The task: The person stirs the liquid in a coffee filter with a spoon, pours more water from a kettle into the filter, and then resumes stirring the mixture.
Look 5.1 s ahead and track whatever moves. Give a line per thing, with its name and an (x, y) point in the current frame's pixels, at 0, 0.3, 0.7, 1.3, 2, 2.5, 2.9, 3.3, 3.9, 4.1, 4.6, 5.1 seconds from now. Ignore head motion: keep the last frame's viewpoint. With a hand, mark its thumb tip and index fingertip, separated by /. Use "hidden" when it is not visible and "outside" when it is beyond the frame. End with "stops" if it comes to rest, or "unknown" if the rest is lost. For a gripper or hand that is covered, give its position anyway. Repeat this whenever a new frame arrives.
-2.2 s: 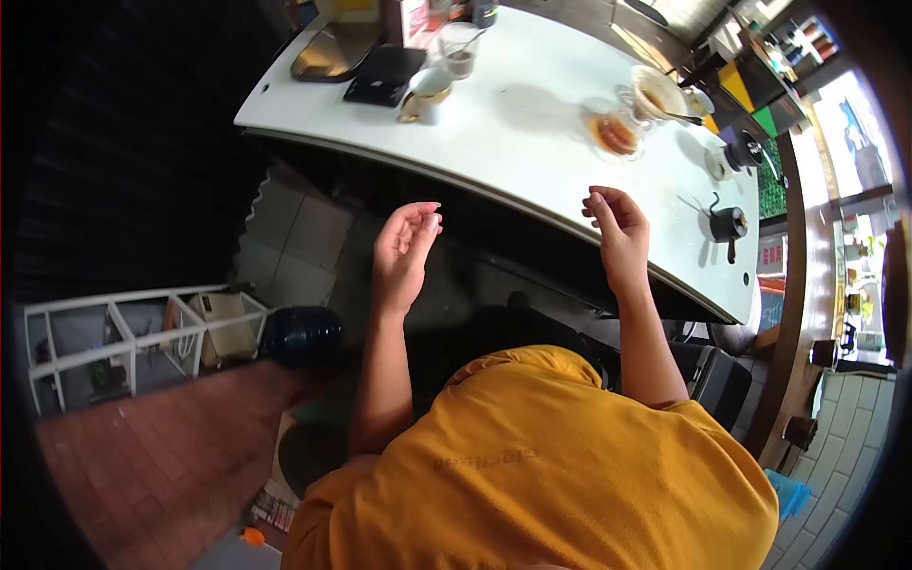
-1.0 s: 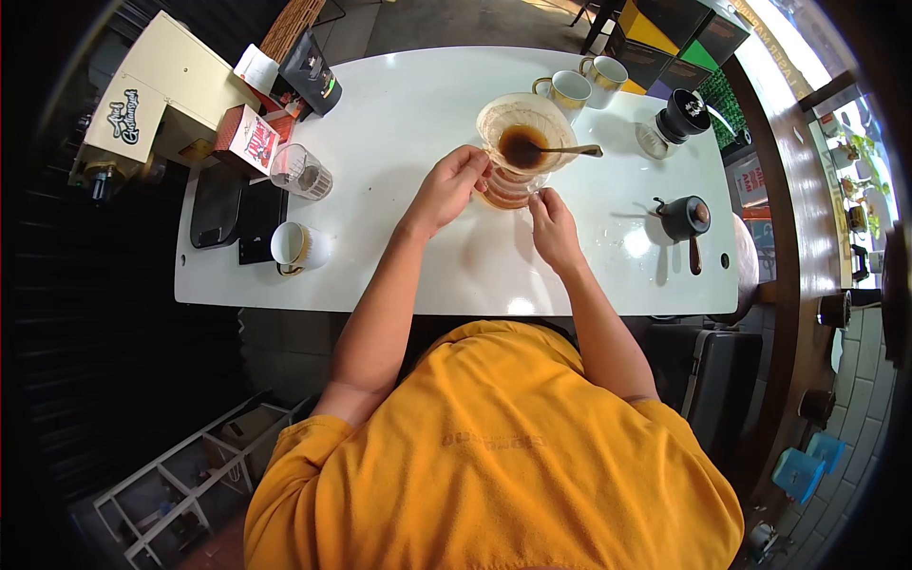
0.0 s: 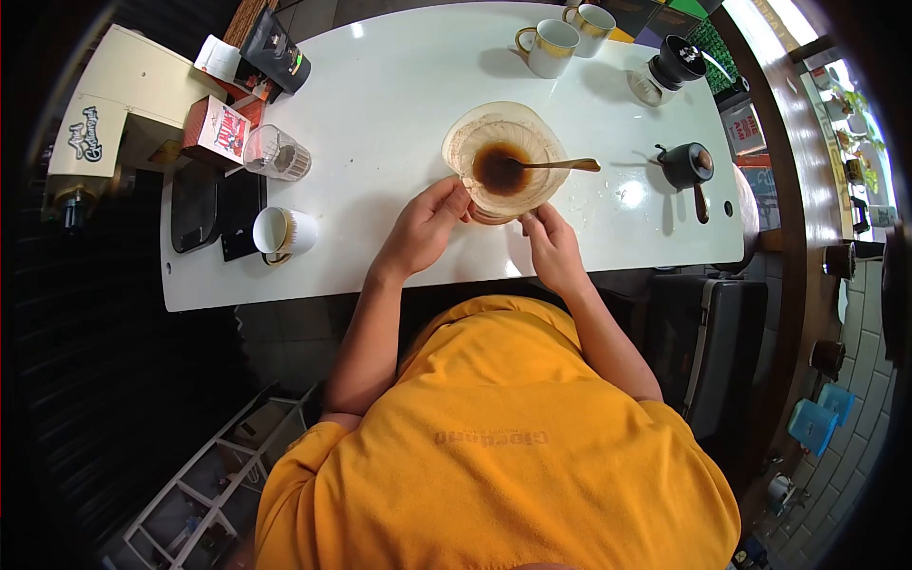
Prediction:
long metal spoon: (551, 165) (551, 165) (534, 170) (529, 172) (526, 174) (521, 170) (513, 185) (520, 165) (553, 138) (560, 134) (554, 142) (552, 146)
left hand: (464, 190)/(479, 199) (458, 185)/(479, 191) (451, 179)/(472, 178) (452, 177)/(476, 180) (453, 181)/(477, 184) (453, 184)/(473, 185) (448, 180)/(460, 190) (453, 181)/(475, 175) (454, 184)/(475, 173) (454, 183)/(476, 176) (450, 186)/(473, 186) (450, 186)/(473, 188)
right hand: (528, 215)/(523, 212) (584, 194)/(582, 157) (560, 174)/(553, 159) (552, 184)/(548, 172) (549, 188)/(548, 176) (543, 187)/(540, 173) (538, 211)/(541, 197) (554, 186)/(553, 175) (603, 157)/(595, 147) (599, 158)/(588, 146) (581, 168)/(576, 154) (574, 175)/(571, 161)

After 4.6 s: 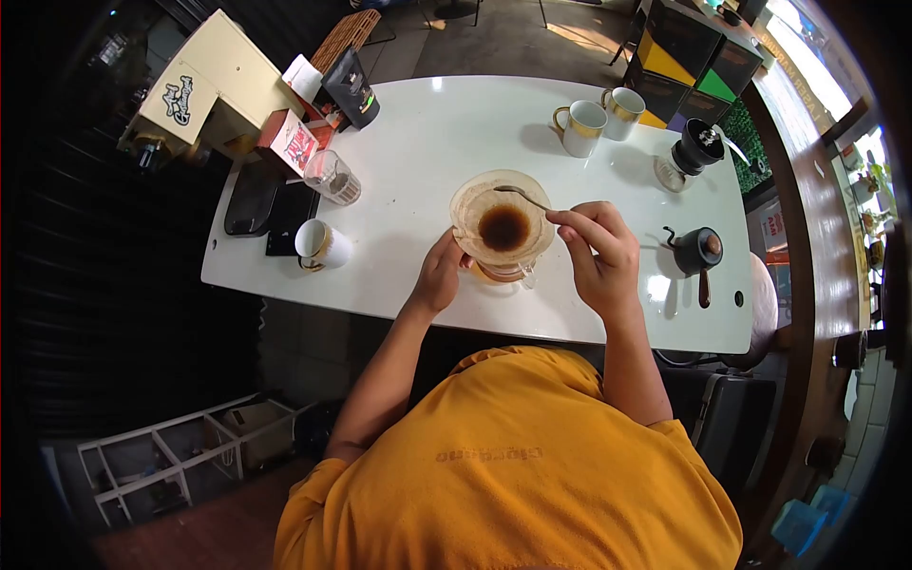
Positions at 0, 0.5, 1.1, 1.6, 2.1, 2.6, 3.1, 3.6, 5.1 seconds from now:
long metal spoon: (534, 202) (535, 206) (528, 214) (504, 227) (514, 227) (512, 233) (513, 232) (524, 230) (525, 227)
right hand: (560, 229)/(554, 215) (556, 235)/(553, 222) (550, 243)/(545, 229) (534, 254)/(528, 238) (548, 243)/(540, 233) (554, 239)/(545, 233) (559, 232)/(546, 228) (552, 227)/(546, 220) (558, 236)/(548, 227)

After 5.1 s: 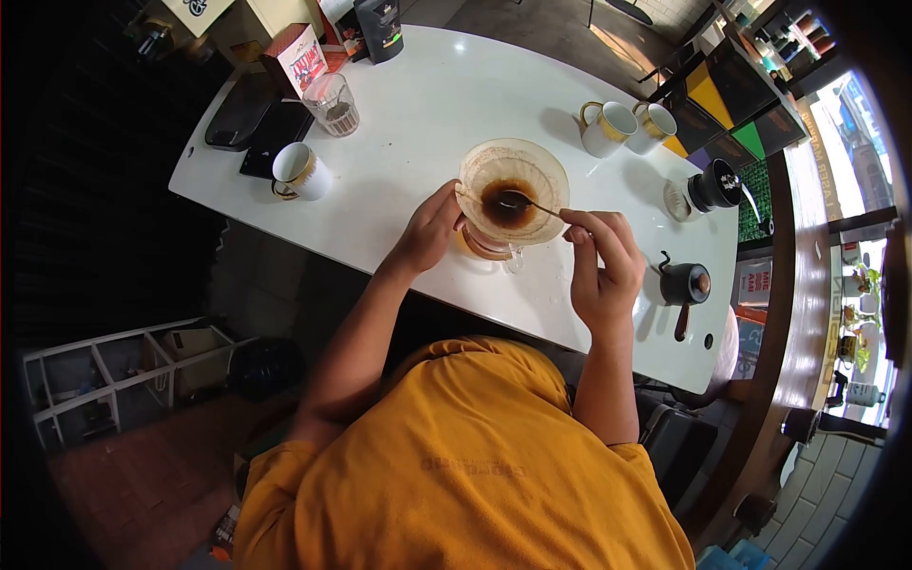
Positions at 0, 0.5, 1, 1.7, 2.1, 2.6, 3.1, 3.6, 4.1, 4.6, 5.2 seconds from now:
long metal spoon: (542, 208) (549, 199) (535, 227) (551, 202) (542, 219) (548, 211) (532, 222) (545, 209) (534, 217) (540, 209) (547, 210)
right hand: (574, 228)/(567, 216) (574, 224)/(570, 209) (571, 240)/(563, 227) (577, 220)/(572, 207) (572, 236)/(568, 223) (574, 236)/(571, 221) (563, 243)/(557, 228) (571, 227)/(566, 213) (560, 235)/(556, 222) (568, 229)/(564, 214) (579, 232)/(574, 218)

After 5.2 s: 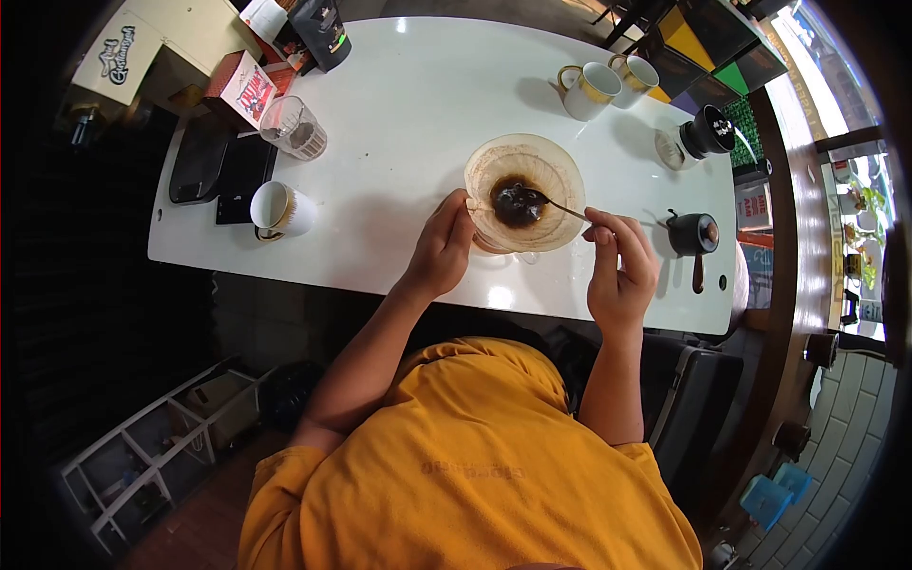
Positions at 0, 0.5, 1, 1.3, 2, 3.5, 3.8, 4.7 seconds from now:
long metal spoon: (563, 208) (551, 210) (555, 212) (548, 222) (562, 201) (572, 209) (560, 219) (547, 218)
right hand: (600, 226)/(593, 212) (583, 234)/(578, 218) (586, 236)/(580, 222) (579, 243)/(571, 228) (590, 221)/(583, 204) (601, 231)/(598, 219) (590, 238)/(585, 223) (582, 238)/(577, 226)

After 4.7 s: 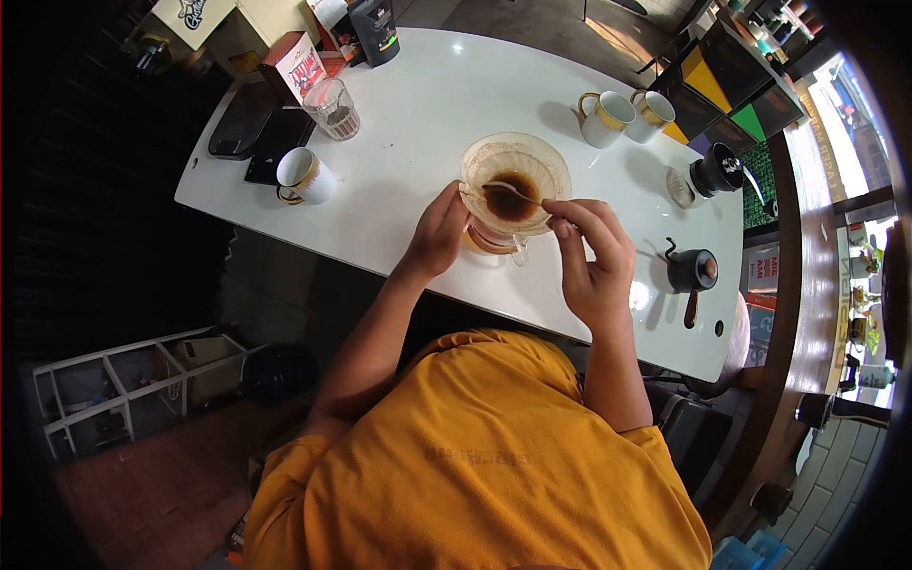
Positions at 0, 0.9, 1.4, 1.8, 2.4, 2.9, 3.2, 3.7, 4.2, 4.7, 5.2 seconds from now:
long metal spoon: (524, 197) (588, 202) (574, 216) (560, 208) (561, 208) (546, 200) (551, 184) (551, 205) (544, 211) (540, 205) (547, 196)
right hand: (557, 222)/(551, 206) (635, 213)/(629, 204) (615, 221)/(612, 212) (603, 208)/(598, 200) (603, 205)/(597, 201) (578, 207)/(573, 195) (580, 208)/(577, 190) (581, 228)/(579, 210) (570, 225)/(566, 212) (565, 222)/(561, 205) (570, 215)/(565, 199)

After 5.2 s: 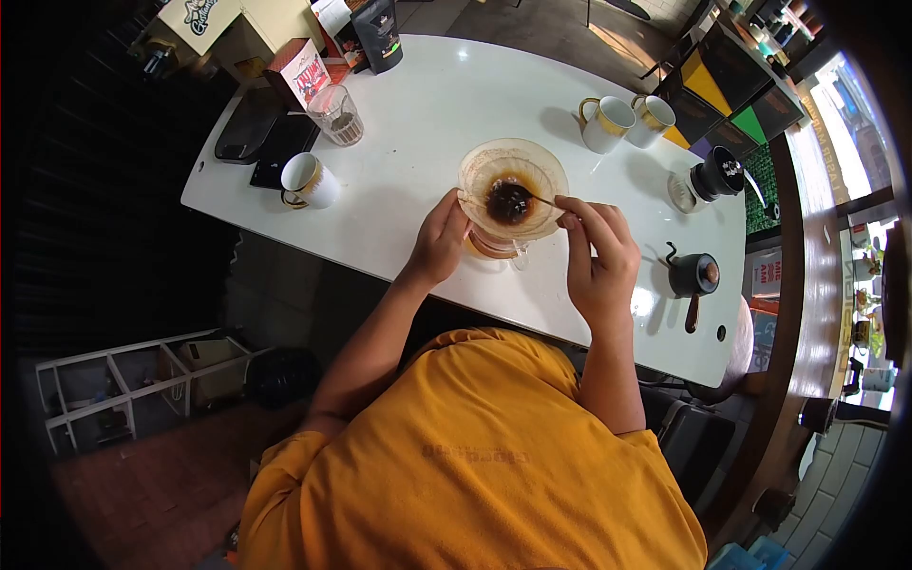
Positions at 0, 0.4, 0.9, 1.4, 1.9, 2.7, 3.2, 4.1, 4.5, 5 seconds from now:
long metal spoon: (543, 199) (539, 206) (531, 218) (549, 195) (529, 215) (536, 209) (558, 185) (527, 173) (516, 176) (516, 190)
right hand: (566, 218)/(561, 203) (566, 223)/(559, 207) (558, 232)/(554, 220) (575, 210)/(571, 198) (554, 231)/(550, 219) (566, 219)/(560, 208) (582, 212)/(581, 196) (548, 212)/(545, 194) (534, 218)/(532, 199) (541, 223)/(538, 207)

